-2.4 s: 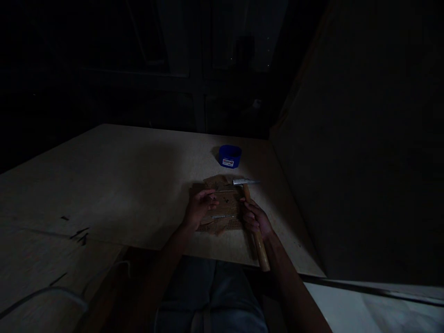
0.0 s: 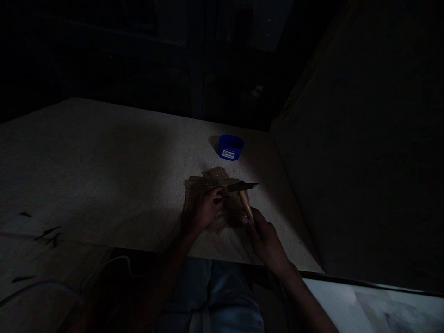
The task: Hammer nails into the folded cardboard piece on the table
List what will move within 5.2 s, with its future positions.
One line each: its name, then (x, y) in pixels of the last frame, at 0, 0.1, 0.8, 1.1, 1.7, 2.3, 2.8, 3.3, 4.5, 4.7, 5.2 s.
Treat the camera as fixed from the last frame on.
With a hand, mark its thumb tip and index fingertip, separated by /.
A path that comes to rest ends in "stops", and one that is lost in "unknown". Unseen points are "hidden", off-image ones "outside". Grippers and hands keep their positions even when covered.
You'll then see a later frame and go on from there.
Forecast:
wooden-handled hammer: (250, 218) (243, 220) (265, 234) (271, 237) (278, 239) (278, 237) (278, 235) (277, 241) (261, 231) (250, 224) (241, 220)
small dark nail: (23, 278) (23, 278) (23, 278) (23, 278) (23, 278) outside (55, 256) (211, 194) (223, 197) stops
left hand: (224, 201)/(225, 190) (224, 200)/(225, 190) (224, 199)/(225, 189) (223, 199)/(224, 191) (171, 203)/(171, 193) (5, 303)/(26, 281) (69, 250)/(76, 246) (211, 197)/(212, 193) (221, 200)/(222, 193) stops
right hand: (242, 219)/(237, 211) (238, 220)/(235, 213) (257, 226)/(252, 222) (265, 233)/(258, 228) (273, 234)/(264, 226) unknown

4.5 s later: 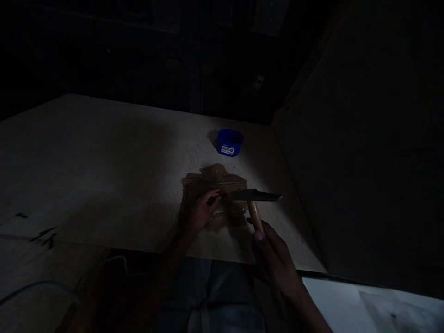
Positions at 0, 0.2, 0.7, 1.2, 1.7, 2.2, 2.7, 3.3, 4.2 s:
wooden-handled hammer: (259, 231) (248, 224) (239, 220) (241, 218) (248, 218) (248, 206) (249, 210) (259, 212) (258, 214)
left hand: (219, 198)/(221, 191) (218, 199)/(220, 190) (218, 200)/(221, 191) (217, 200)/(220, 191) (219, 198)/(221, 189) (225, 198)/(228, 193) (223, 197)/(227, 195) (115, 226)/(116, 213) (32, 249)/(37, 241)
right hand: (256, 233)/(248, 222) (243, 224)/(235, 214) (235, 220)/(229, 214) (235, 216)/(229, 210) (242, 212)/(235, 208) (246, 189)/(243, 188) (246, 192)/(242, 191) (255, 198)/(251, 193) (254, 200)/(251, 195)

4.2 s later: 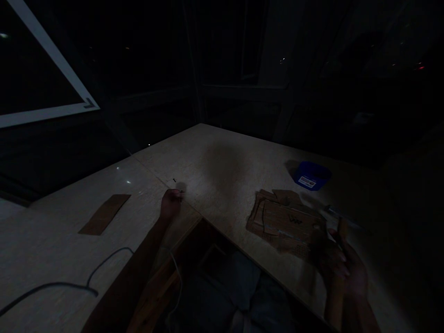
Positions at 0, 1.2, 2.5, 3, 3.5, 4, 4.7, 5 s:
wooden-handled hammer: (340, 259) (327, 251) (326, 251) (326, 252) (326, 253) (320, 246) (317, 247) (314, 248)
small dark nail: (180, 192) (289, 215) stops
left hand: (179, 195)/(181, 192) (284, 213)/(288, 215) (286, 216)/(289, 218) (284, 217)/(290, 220) (286, 218)/(291, 220) (284, 218)/(290, 221) stops
right hand: (337, 240)/(332, 233) (325, 231)/(321, 231) (324, 230)/(320, 230) (323, 230)/(319, 229) (325, 232)/(320, 231) (311, 239)/(303, 234) (307, 239)/(299, 236) (306, 241)/(297, 237)

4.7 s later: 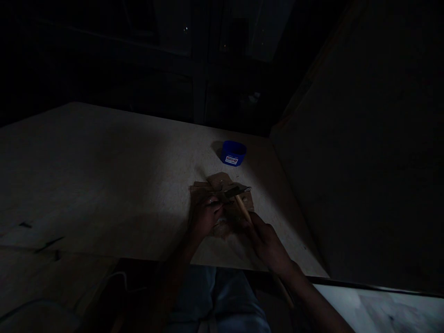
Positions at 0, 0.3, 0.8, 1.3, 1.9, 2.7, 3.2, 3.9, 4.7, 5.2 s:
wooden-handled hammer: (251, 225) (249, 226) (253, 209) (250, 213) (255, 215) (266, 217) (263, 220) (259, 218) (257, 222) (257, 221)
small dark nail: (57, 255) (57, 255) (57, 255) (57, 255) (57, 255) hidden hidden (201, 211) (219, 197) (221, 198)
left hand: (221, 207)/(225, 208) (222, 206)/(225, 207) (226, 206)/(226, 198) (226, 204)/(226, 203) (226, 207)/(225, 198) (75, 253)/(75, 240) unknown
right hand: (243, 222)/(237, 220) (243, 224)/(236, 221) (248, 197)/(243, 197) (248, 197)/(245, 197) (254, 199)/(249, 196) (264, 205)/(261, 200) (259, 208)/(257, 201) (258, 203)/(257, 200) (255, 204)/(256, 203) (255, 203)/(255, 202)

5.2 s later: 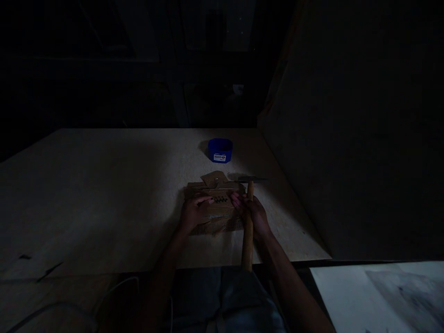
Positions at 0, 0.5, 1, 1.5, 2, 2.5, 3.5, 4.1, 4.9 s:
wooden-handled hammer: (249, 216) (249, 216) (255, 219) (243, 221) (236, 224) (241, 223) (241, 213) stops
left hand: (212, 199)/(213, 199) (212, 200)/(216, 200) (213, 203)/(217, 201) (213, 204)/(217, 202) (214, 205)/(218, 206) (213, 203)/(217, 204) (217, 203)/(219, 202) (219, 202)/(219, 201) (201, 204)/(203, 199)
right hand: (244, 197)/(246, 196) (244, 197)/(246, 196) (247, 207)/(243, 207) (234, 217)/(228, 211) (226, 219)/(222, 218) (231, 218)/(227, 215) (236, 196)/(234, 195) stops

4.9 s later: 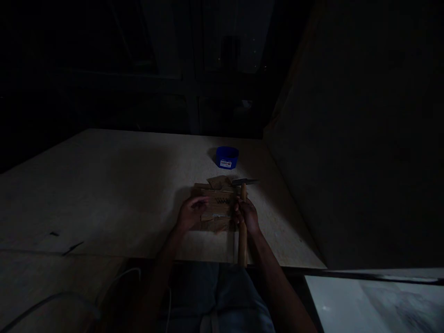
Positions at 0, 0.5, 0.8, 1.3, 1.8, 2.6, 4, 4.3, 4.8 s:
wooden-handled hammer: (243, 216) (253, 215) (253, 213) (251, 210) (247, 212) (251, 215) (249, 214) stops
small dark nail: (74, 247) (64, 254) (59, 257) (59, 255) (121, 234) (209, 205) (204, 201) (209, 200) (215, 201)
left hand: (206, 203)/(208, 199) (94, 239)/(97, 231) (65, 262)/(68, 254) (60, 258)/(70, 252) unknown
right hand: (239, 199)/(237, 198) (250, 202)/(249, 199) (249, 203)/(249, 199) (249, 203)/(252, 200) (248, 202)/(251, 198) (251, 201)/(255, 196) (249, 201)/(251, 197) stops

